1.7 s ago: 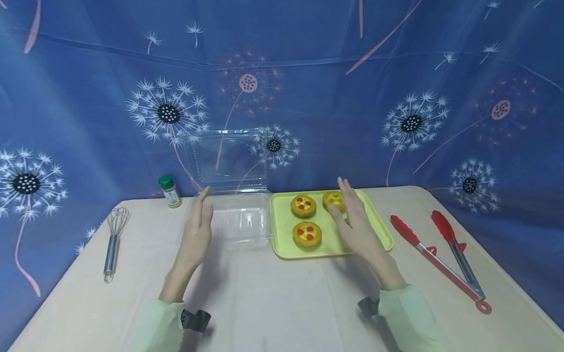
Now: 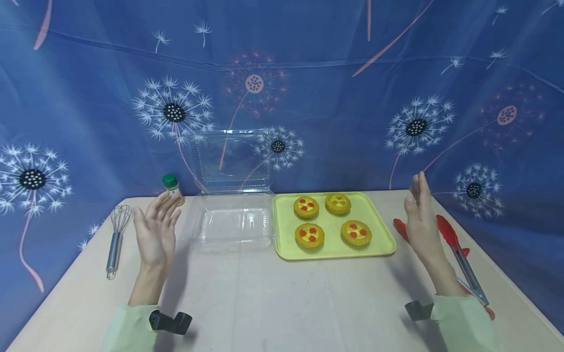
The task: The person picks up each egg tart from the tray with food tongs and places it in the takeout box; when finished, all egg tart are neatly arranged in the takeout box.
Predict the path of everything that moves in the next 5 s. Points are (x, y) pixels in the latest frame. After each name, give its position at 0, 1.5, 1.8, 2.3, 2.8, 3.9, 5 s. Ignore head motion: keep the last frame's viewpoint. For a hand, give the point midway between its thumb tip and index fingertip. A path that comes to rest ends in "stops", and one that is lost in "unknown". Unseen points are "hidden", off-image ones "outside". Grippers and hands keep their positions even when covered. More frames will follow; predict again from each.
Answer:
red-tipped metal food tongs: (459, 256) (459, 256) (459, 256) (459, 256) (437, 251) (417, 225) (353, 201)
left hand: (153, 199) (184, 231) stops
right hand: (421, 185) (457, 212) (460, 217) (459, 233) (460, 264) (447, 241) (387, 221)

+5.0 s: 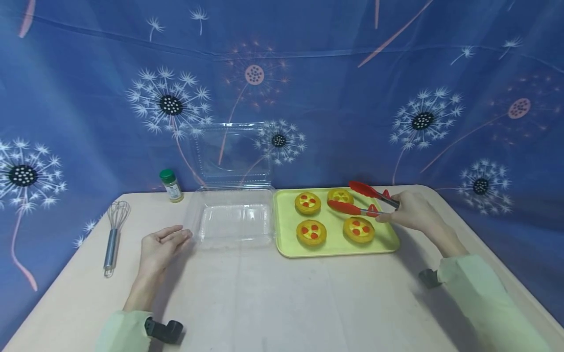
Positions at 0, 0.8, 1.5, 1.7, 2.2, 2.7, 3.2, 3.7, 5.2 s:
red-tipped metal food tongs: (381, 206) (371, 202) (372, 193) (365, 194) (339, 199) (312, 206) (285, 212) (265, 215) (252, 216)
egg tart with yellow fruit topping: (340, 198) (339, 199) (333, 184) (325, 184) (298, 188) (272, 199) (247, 209) (230, 215) (211, 228)
right hand: (393, 219) (388, 216) (384, 200) (376, 198) (351, 203) (322, 211) (295, 225) (278, 229) (265, 226)

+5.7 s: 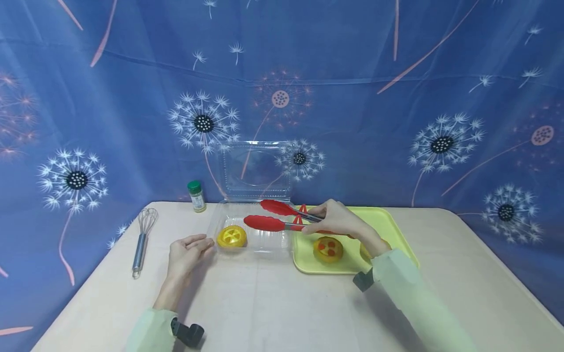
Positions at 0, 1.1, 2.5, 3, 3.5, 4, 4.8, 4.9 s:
red-tipped metal food tongs: (299, 220) (402, 235) (420, 259) (421, 254) (400, 238) (353, 224) (299, 221) (296, 221)
egg tart with red fruit topping: (371, 251) (371, 251) (377, 247) (376, 240) (355, 223) (311, 214) (268, 220) (266, 220)
right hand: (309, 224) (414, 239) (434, 266) (433, 261) (412, 243) (365, 229) (310, 233) (305, 231)

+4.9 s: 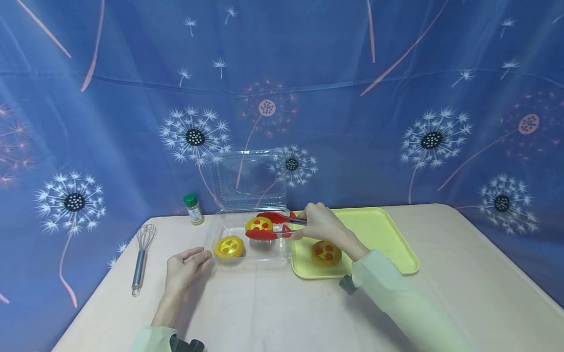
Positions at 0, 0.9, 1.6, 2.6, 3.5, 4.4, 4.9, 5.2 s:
red-tipped metal food tongs: (289, 226) (280, 230) (288, 225) (341, 219) (352, 229) (352, 228) (351, 224) (341, 223)
egg tart with red fruit topping: (259, 227) (251, 230) (239, 228) stops
egg tart with red fruit topping: (320, 222) (320, 222) (320, 222) (320, 222) (320, 222) (321, 223) (314, 214) (302, 214)
right hand: (299, 236) (293, 240) (299, 230) (351, 222) (364, 234) (364, 232) (362, 229) (352, 227)

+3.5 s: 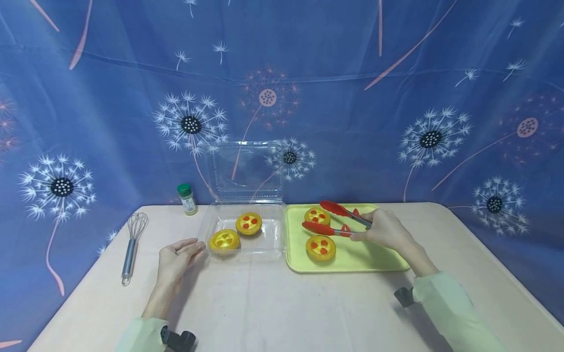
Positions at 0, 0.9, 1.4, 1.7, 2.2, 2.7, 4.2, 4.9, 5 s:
red-tipped metal food tongs: (349, 225) (349, 224) (348, 221) (338, 219) (312, 220) (294, 220) (283, 222) stops
egg tart with red fruit topping: (317, 218) (317, 218) (311, 209) (299, 209) (274, 215) (264, 222) stops
right hand: (360, 231) (360, 229) (359, 226) (349, 224) (322, 223) (308, 232) (298, 229) stops

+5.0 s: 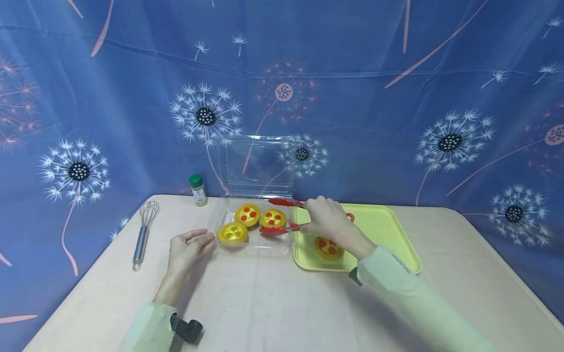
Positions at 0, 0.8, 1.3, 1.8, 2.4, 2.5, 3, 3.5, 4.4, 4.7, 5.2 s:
red-tipped metal food tongs: (297, 216) (334, 214) (373, 238) (373, 252) (372, 253) (373, 250) (361, 235) (325, 230) (303, 230) (301, 229) (298, 229)
egg tart with red fruit topping: (329, 247) (329, 247) (329, 247) (329, 247) (330, 244) (330, 240) (316, 221) (282, 223) (265, 231) stops
right hand: (310, 228) (346, 219) (385, 242) (385, 257) (384, 257) (385, 256) (372, 239) (336, 234) (312, 234) (310, 235) (307, 234)

